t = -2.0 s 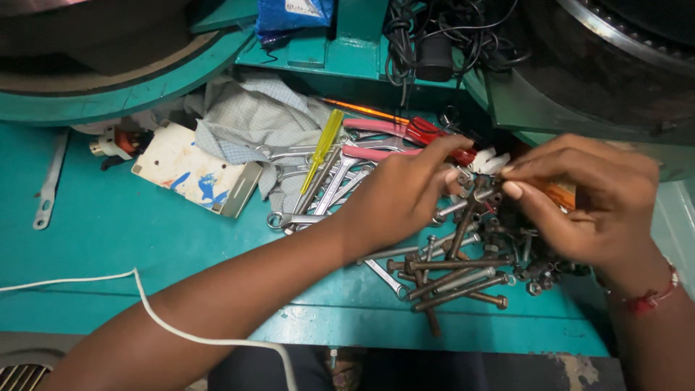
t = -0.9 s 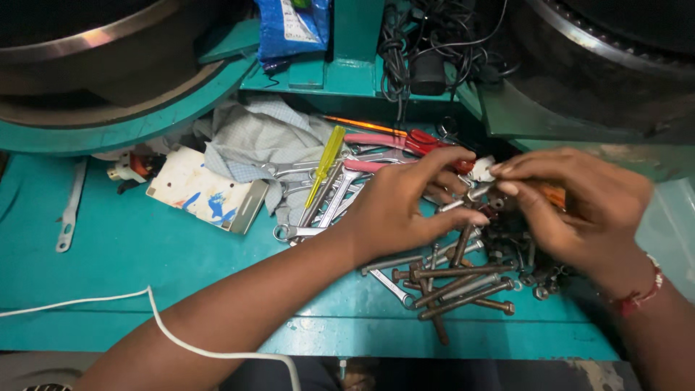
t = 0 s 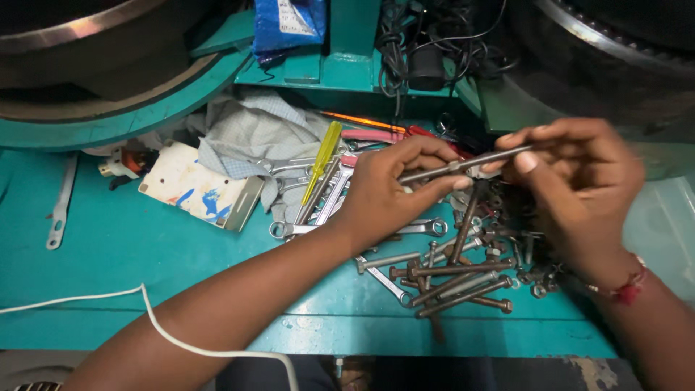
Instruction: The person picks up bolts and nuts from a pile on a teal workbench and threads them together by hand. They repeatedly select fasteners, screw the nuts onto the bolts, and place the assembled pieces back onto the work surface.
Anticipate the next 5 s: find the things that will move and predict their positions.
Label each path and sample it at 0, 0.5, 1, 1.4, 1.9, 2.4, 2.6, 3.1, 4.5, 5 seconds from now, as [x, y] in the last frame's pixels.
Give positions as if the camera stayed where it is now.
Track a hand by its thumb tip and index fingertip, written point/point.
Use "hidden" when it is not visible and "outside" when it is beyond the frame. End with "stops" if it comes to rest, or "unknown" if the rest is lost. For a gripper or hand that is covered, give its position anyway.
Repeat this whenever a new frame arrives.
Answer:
long steel hex bolt: [465, 164] [459, 168] [472, 169] [471, 168] [471, 170] [484, 177] [488, 179] [483, 175] [486, 173] [495, 180]
steel hex nut: [455, 166] [461, 167] [459, 171] [459, 171] [459, 173] [465, 181] [472, 197] hidden hidden hidden
left hand: [460, 189]/[452, 159] [457, 185]/[462, 157] [455, 186]/[466, 160] [456, 183]/[465, 165] [456, 187]/[466, 169] [460, 197]/[468, 177] [465, 213]/[475, 191] [468, 204]/[484, 178] [471, 195]/[485, 175] [470, 204]/[480, 186]
right hand: [524, 154]/[535, 137] [513, 157]/[511, 144] [504, 169]/[523, 132] [509, 170]/[513, 138] [505, 166]/[523, 139] [506, 174]/[550, 116] [496, 197]/[544, 119] [494, 179]/[512, 123] [493, 197]/[536, 113] [495, 203]/[518, 142]

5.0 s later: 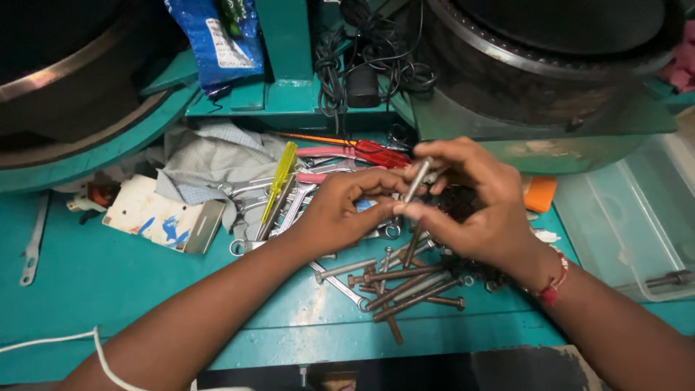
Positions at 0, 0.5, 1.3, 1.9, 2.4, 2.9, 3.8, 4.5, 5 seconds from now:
long steel hex bolt: [414, 187] [384, 182] [387, 179] [388, 190] [389, 196] [390, 195] [392, 193] [388, 200] [389, 193]
left hand: [399, 210]/[407, 192] [384, 193]/[385, 172] [378, 186]/[391, 152] [381, 189]/[388, 138] [377, 192]/[384, 135] [382, 202]/[391, 140] [383, 200]/[390, 140] stops
right hand: [411, 209]/[421, 151] [420, 194]/[419, 182] [393, 206]/[380, 193] [398, 203]/[380, 212] [398, 210]/[372, 207] [392, 226]/[385, 209] [387, 222]/[391, 199] [395, 214]/[385, 212] [395, 219]/[402, 199]

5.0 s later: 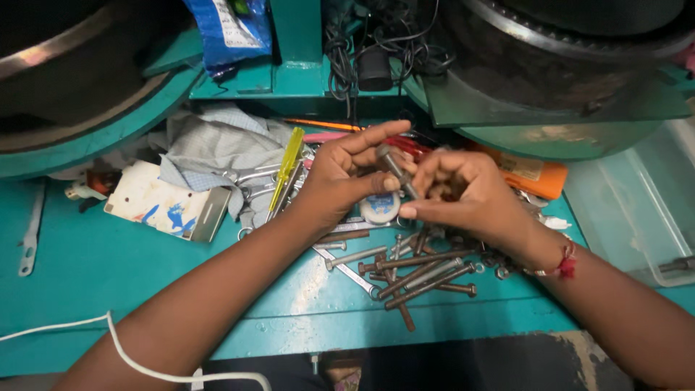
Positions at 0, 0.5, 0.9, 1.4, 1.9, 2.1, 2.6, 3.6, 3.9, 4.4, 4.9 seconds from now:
long steel hex bolt: [403, 181] [403, 189] [403, 182] [407, 182] [412, 195] [408, 190] [409, 192] [417, 177] [430, 165] [425, 175] [423, 171]
steel hex nut: hidden hidden hidden [386, 164] [391, 164] [394, 173] [392, 179] [403, 160] [419, 147] [411, 155] [409, 153]
left hand: [395, 184]/[403, 125] [392, 182]/[403, 130] [394, 186]/[402, 138] [393, 180]/[400, 144] [394, 179]/[393, 123] [397, 189]/[394, 124] [395, 194]/[391, 129] [387, 197]/[406, 142] [384, 170]/[385, 155] [395, 212]/[419, 158] [388, 184]/[375, 152]
right hand: [409, 208]/[415, 188] [413, 218]/[396, 180] [408, 202]/[398, 187] [413, 200]/[395, 192] [415, 192]/[394, 220] [406, 210]/[403, 204] [408, 206]/[405, 195] [425, 192]/[421, 176] [436, 178]/[434, 165] [430, 186]/[427, 173] [431, 184]/[428, 170]

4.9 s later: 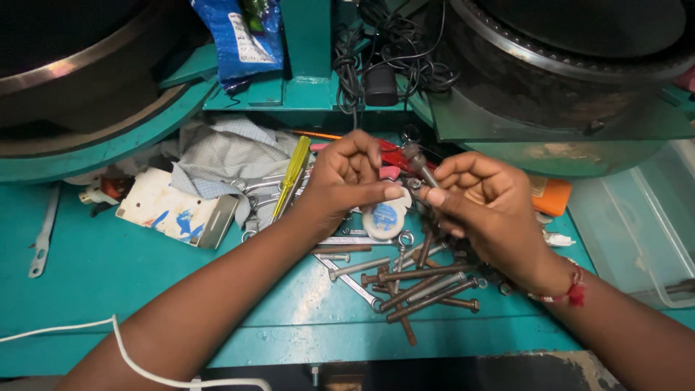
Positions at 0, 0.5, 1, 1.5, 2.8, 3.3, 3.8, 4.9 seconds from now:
long steel hex bolt: [431, 179] [418, 190] [422, 175] [422, 176] [399, 167] [326, 126] [360, 148] [382, 200]
steel hex nut: [417, 161] [402, 174] [406, 156] [401, 158] hidden hidden hidden [322, 215]
left hand: [396, 191]/[383, 160] [403, 223]/[418, 165] [394, 204]/[415, 153] [389, 181]/[406, 138] [377, 185]/[383, 164] [313, 143]/[332, 147] [341, 164]/[355, 170] [366, 212]/[370, 210]
right hand: [439, 193]/[436, 178] [429, 205]/[429, 194] [430, 192]/[433, 178] [430, 192]/[433, 180] [469, 194]/[462, 181] [470, 247]/[461, 237] [460, 235]/[446, 219] [447, 190]/[450, 172]

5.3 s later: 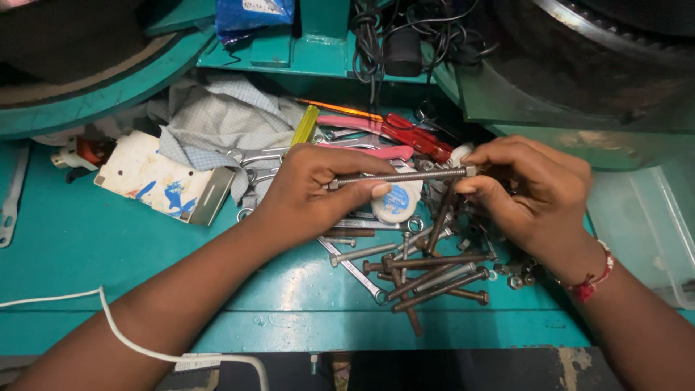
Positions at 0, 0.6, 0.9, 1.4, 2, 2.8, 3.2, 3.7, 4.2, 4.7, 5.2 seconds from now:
long steel hex bolt: [400, 178] [402, 186] [401, 184] [394, 180] [385, 187] [386, 185] [389, 185] [389, 187] [387, 189] [391, 189] [400, 214]
steel hex nut: [333, 184] [336, 190] [333, 189] [328, 190] [330, 190] [333, 190] [333, 190] [336, 191] [336, 192] [331, 192] [359, 206]
steel hex nut: [470, 171] [470, 185] [472, 182] [467, 171] [446, 184] [447, 180] [455, 179] [454, 185] [447, 186] [455, 188] hidden
left hand: [381, 190]/[390, 172] [382, 200]/[393, 177] [379, 197]/[391, 173] [371, 196]/[385, 173] [374, 198]/[381, 179] [376, 195]/[383, 178] [380, 199]/[386, 178] [383, 205]/[388, 181] [378, 204]/[387, 182] [377, 207]/[386, 182] [390, 236]/[400, 206]
right hand: [457, 177]/[474, 156] [467, 189]/[470, 148] [472, 195]/[473, 194] [453, 183]/[455, 155] [442, 197]/[457, 154] [446, 188]/[443, 146] [445, 211]/[453, 149] [448, 200]/[471, 150] [444, 196]/[457, 136] [452, 192]/[452, 161] [431, 225]/[423, 236]

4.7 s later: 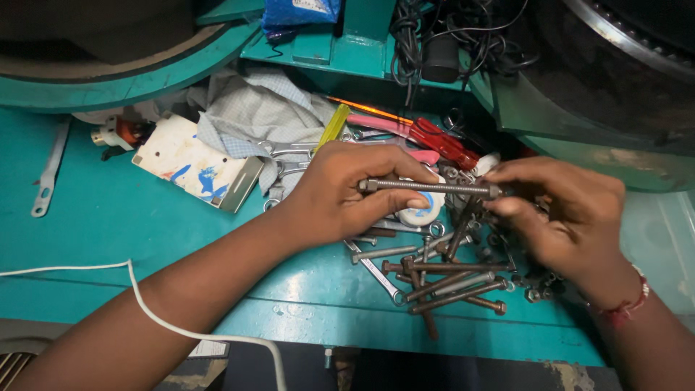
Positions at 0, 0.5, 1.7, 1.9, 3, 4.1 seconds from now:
long steel hex bolt: [429, 188] [434, 214] [454, 214] [451, 200] [437, 147] [440, 167]
steel hex nut: [371, 186] [392, 203] [433, 188] [428, 176] hidden [377, 160]
steel hex nut: [494, 192] hidden hidden hidden [497, 143] [496, 173]
left hand: [417, 204]/[428, 180] [425, 235]/[436, 206] [436, 200]/[455, 196] [430, 189]/[454, 178] [402, 159]/[409, 153] [407, 172]/[410, 165]
right hand: [491, 196]/[493, 165] [464, 228]/[454, 238] [466, 236]/[460, 264] [463, 220]/[452, 241] [479, 202]/[481, 186] [518, 180]/[511, 169]

